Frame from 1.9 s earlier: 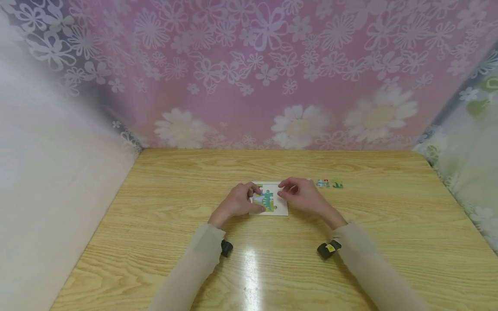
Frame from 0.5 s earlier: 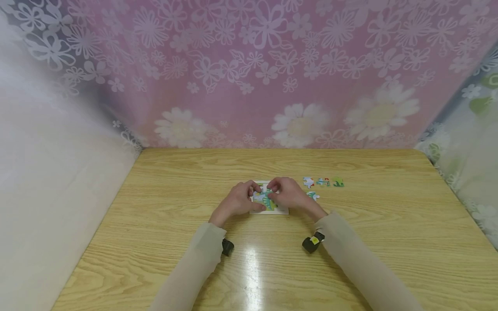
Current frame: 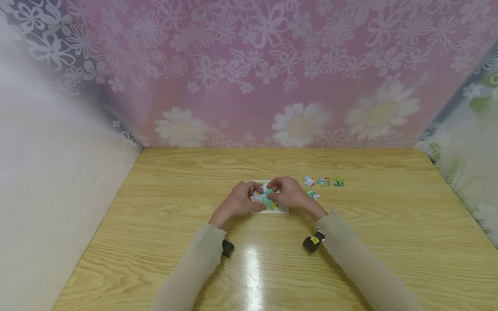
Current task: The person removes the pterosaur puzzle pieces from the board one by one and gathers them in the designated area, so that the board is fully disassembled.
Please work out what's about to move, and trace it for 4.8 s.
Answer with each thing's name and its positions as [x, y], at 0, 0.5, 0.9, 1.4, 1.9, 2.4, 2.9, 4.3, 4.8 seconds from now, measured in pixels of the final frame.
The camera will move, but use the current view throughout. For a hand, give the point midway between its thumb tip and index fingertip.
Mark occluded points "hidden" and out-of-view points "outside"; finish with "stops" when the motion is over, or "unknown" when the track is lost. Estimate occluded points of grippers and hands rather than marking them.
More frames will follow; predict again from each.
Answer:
teal puzzle piece: [268, 196] [268, 196] [268, 195] [273, 192] [297, 190] [321, 193] [328, 195] hidden hidden
right hand: [272, 192] [273, 192] [274, 189] [279, 185] [302, 183] [326, 186] [333, 188] [320, 190] [303, 195]

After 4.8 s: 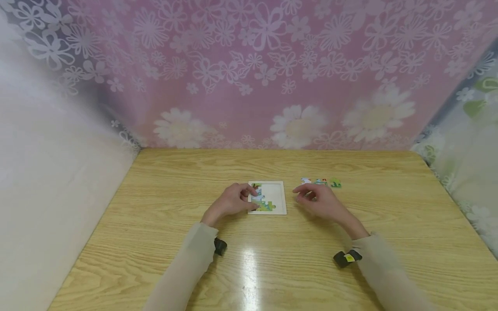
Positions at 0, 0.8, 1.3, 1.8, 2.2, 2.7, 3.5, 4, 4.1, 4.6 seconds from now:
right hand: [300, 196] [280, 199] [275, 204] stops

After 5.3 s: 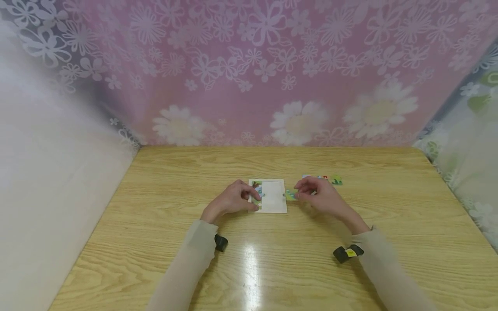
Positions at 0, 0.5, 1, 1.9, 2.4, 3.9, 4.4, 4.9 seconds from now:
light green puzzle piece: [291, 195] [322, 193] [338, 196] [340, 194] hidden [341, 194] stops
left hand: [264, 206] [263, 204] [257, 187] stops
right hand: [300, 193] [330, 190] [346, 191] [347, 188] [321, 180] [266, 182] stops

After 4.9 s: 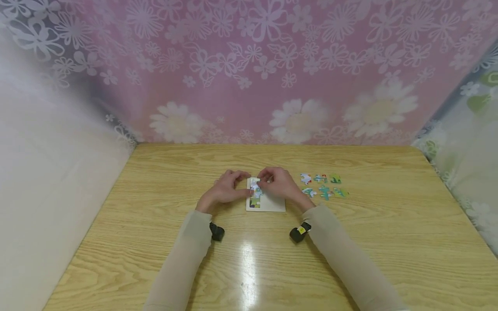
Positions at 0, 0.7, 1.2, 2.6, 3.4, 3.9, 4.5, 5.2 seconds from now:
brown, green and pale blue corner puzzle piece: [254, 184] [255, 183] [259, 180] [300, 199] [309, 205] stops
right hand: [263, 181] [262, 180] [268, 177] [307, 196] [317, 203] [317, 202] [303, 194] [277, 191]

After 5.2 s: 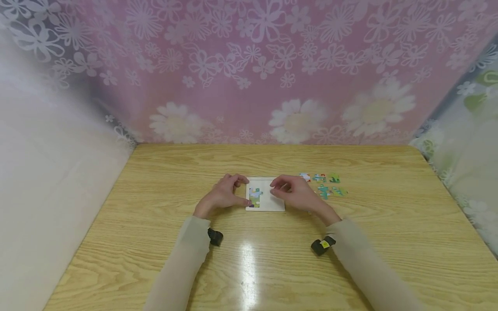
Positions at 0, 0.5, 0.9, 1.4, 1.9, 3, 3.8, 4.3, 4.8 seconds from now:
pale blue edge puzzle piece: [255, 193] [255, 193] [255, 193] [255, 193] [255, 193] [255, 192] [255, 191] [259, 189] [277, 194]
right hand: [276, 190] [267, 190] [265, 192] [264, 190] [263, 190] [263, 190] [262, 189] [268, 187] [285, 189]

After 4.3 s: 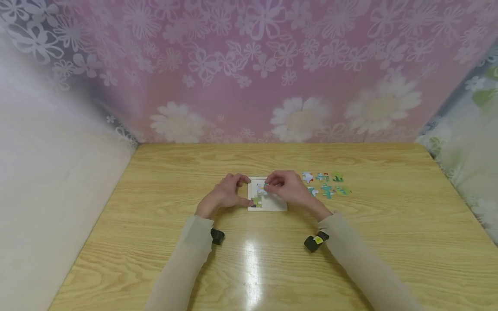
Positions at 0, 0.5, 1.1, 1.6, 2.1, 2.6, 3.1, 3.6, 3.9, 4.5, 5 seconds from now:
pale blue edge puzzle piece: [261, 189] [279, 194] [302, 195] [320, 202] [328, 205] stops
right hand: [270, 186] [287, 188] [310, 192] [328, 199] [336, 201] [336, 203] [332, 197] [311, 194] [299, 195] [278, 194] [267, 196]

